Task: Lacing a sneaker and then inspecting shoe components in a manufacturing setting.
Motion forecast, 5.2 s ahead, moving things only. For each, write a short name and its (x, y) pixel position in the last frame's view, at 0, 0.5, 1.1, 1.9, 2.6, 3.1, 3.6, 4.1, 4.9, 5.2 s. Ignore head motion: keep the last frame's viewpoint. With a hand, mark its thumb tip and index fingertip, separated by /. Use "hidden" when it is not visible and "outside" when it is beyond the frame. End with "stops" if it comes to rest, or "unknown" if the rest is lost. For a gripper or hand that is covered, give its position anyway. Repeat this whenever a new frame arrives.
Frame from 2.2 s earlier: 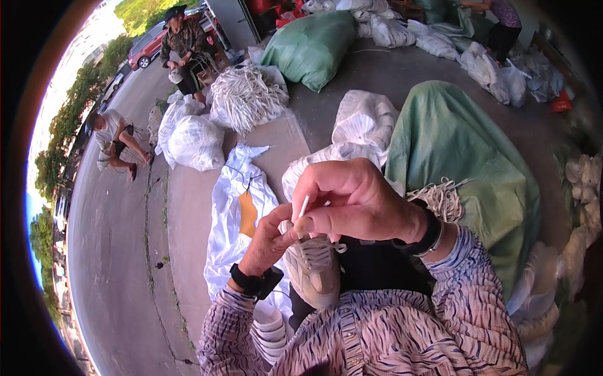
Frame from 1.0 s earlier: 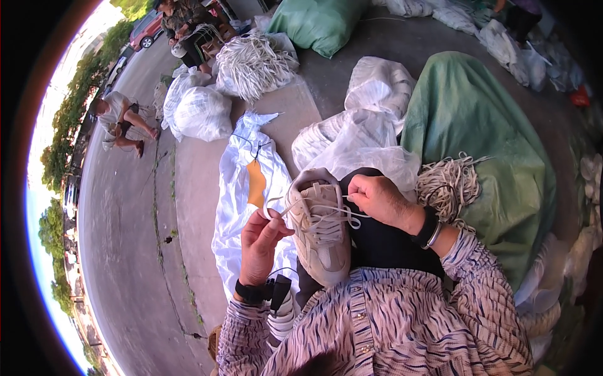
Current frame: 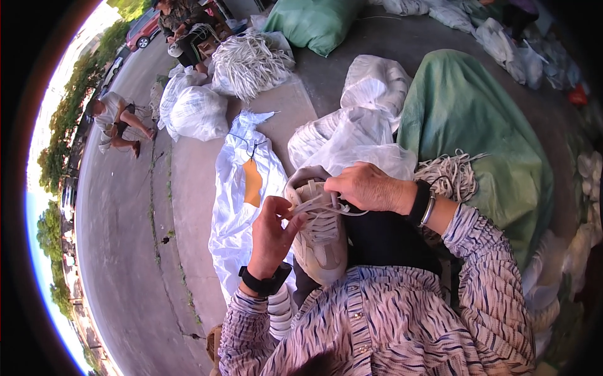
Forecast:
left hand: (293, 213)/(286, 210) (251, 205)/(264, 217) (288, 198)/(290, 200) (202, 195)/(201, 180) (285, 202)/(290, 204) (289, 205)/(295, 213) (290, 207)/(297, 214) (292, 211)/(297, 217) (300, 203)/(298, 214) (288, 203)/(299, 209)
right hand: (344, 193)/(338, 187) (340, 196)/(333, 195) (340, 139)/(344, 142) (362, 204)/(357, 203) (349, 188)/(340, 180) (340, 171)/(340, 170) (347, 217)/(345, 205) (339, 205)/(339, 191) (309, 202)/(308, 201) (354, 155)/(356, 154)

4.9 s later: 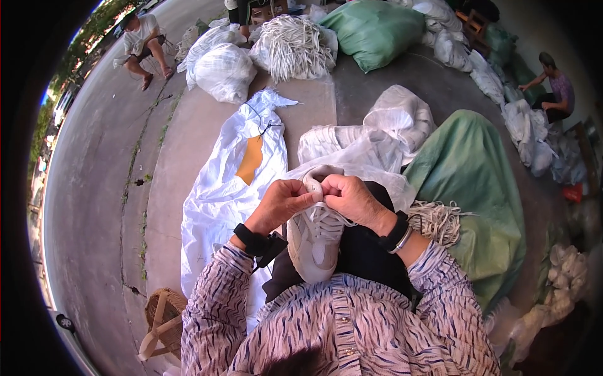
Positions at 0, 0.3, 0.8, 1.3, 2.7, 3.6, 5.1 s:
beige sneaker upper with laces: (316, 228) (317, 227) (315, 224) (269, 230) (206, 236) (206, 206) (236, 247)
white shoelace: (326, 216) (331, 211) (323, 212) (266, 220) (243, 289) (241, 203) hidden
left hand: (318, 196)/(308, 206) (308, 192)/(311, 201) (290, 198)/(296, 213) (240, 179)/(251, 181) (209, 277)/(184, 203) (258, 225)/(234, 208) (266, 303)/(269, 307)
right hand: (323, 198)/(322, 197) (375, 172)/(377, 172) (350, 199)/(351, 193) (310, 213)/(293, 191) (199, 222)/(215, 133) (283, 229)/(241, 207) (310, 243)/(290, 232)

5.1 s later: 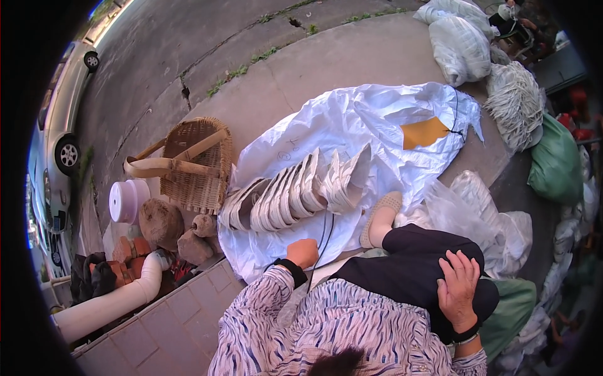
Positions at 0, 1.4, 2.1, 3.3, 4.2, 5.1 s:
beige sneaker upper with laces: (347, 180) (326, 176) (319, 170) hidden hidden hidden
translucent plastic bag: (452, 214) (452, 214) (452, 214) (452, 214) (439, 230) (418, 241)
left hand: (314, 248)/(311, 253) (340, 202)/(337, 203) (333, 190)/(331, 187) (446, 277)/(477, 246) (489, 295)/(487, 293) (451, 283)/(460, 287)
right hand: (443, 282)/(445, 261) (441, 281)/(441, 259) (445, 287)/(446, 265) (418, 333)/(417, 330) (516, 281)/(520, 269) (458, 281)/(465, 272)

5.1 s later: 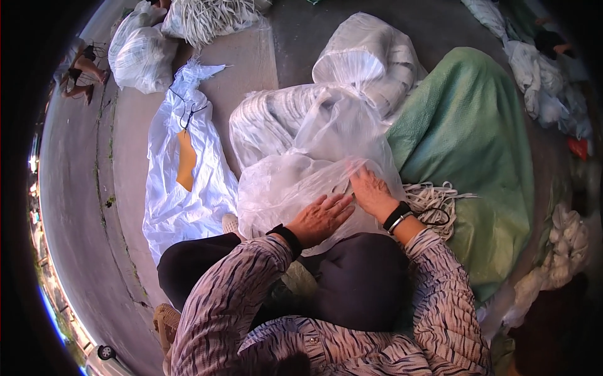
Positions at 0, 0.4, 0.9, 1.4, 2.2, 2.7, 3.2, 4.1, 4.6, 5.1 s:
translucent plastic bag: (316, 183) (317, 187) (321, 174) (314, 177) (314, 176) (317, 181) (307, 190) (323, 210) (323, 210) hidden
nested stack of beige sneaker uppers: hidden (318, 194) (318, 194) (313, 189) (312, 188) (356, 167) (338, 169) (331, 187) (331, 187) hidden
unlaced beige sneaker uppers: hidden hidden hidden hidden (348, 192) (384, 154) (379, 156) (381, 161) (443, 154) (213, 312)
left hand: (334, 222)/(353, 207) (304, 254)/(309, 245) (263, 185)/(265, 189) (280, 193)/(275, 187) (282, 184)/(280, 180) (308, 156)/(306, 152) (257, 189)/(263, 196) (273, 250)/(274, 226) (272, 329)/(269, 296) (166, 300)/(181, 280)
right hand: (359, 188)/(355, 170) (370, 204)/(369, 198) (369, 171)/(372, 161) (358, 187)/(363, 179) (341, 195)/(335, 189) (379, 166)/(374, 156) (374, 157)/(374, 158) (382, 171)/(385, 183) (474, 182)/(467, 164) (289, 365)/(271, 314)

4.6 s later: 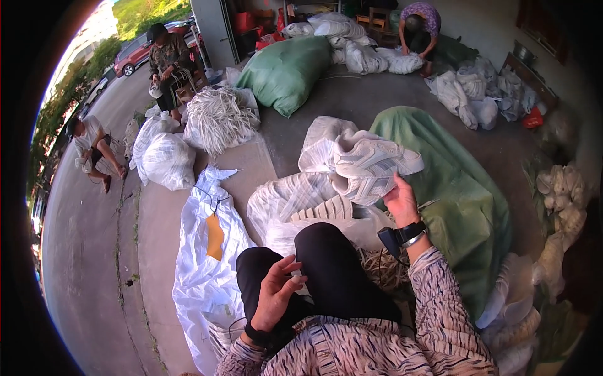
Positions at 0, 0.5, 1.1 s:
unlaced beige sneaker uppers: (372, 166) (261, 247) (247, 280)
left hand: (298, 278)/(294, 258) (221, 265)/(237, 249) (204, 268)/(212, 255)
right hand: (395, 170)/(389, 166) (309, 261)/(296, 236) (304, 273)/(292, 252)

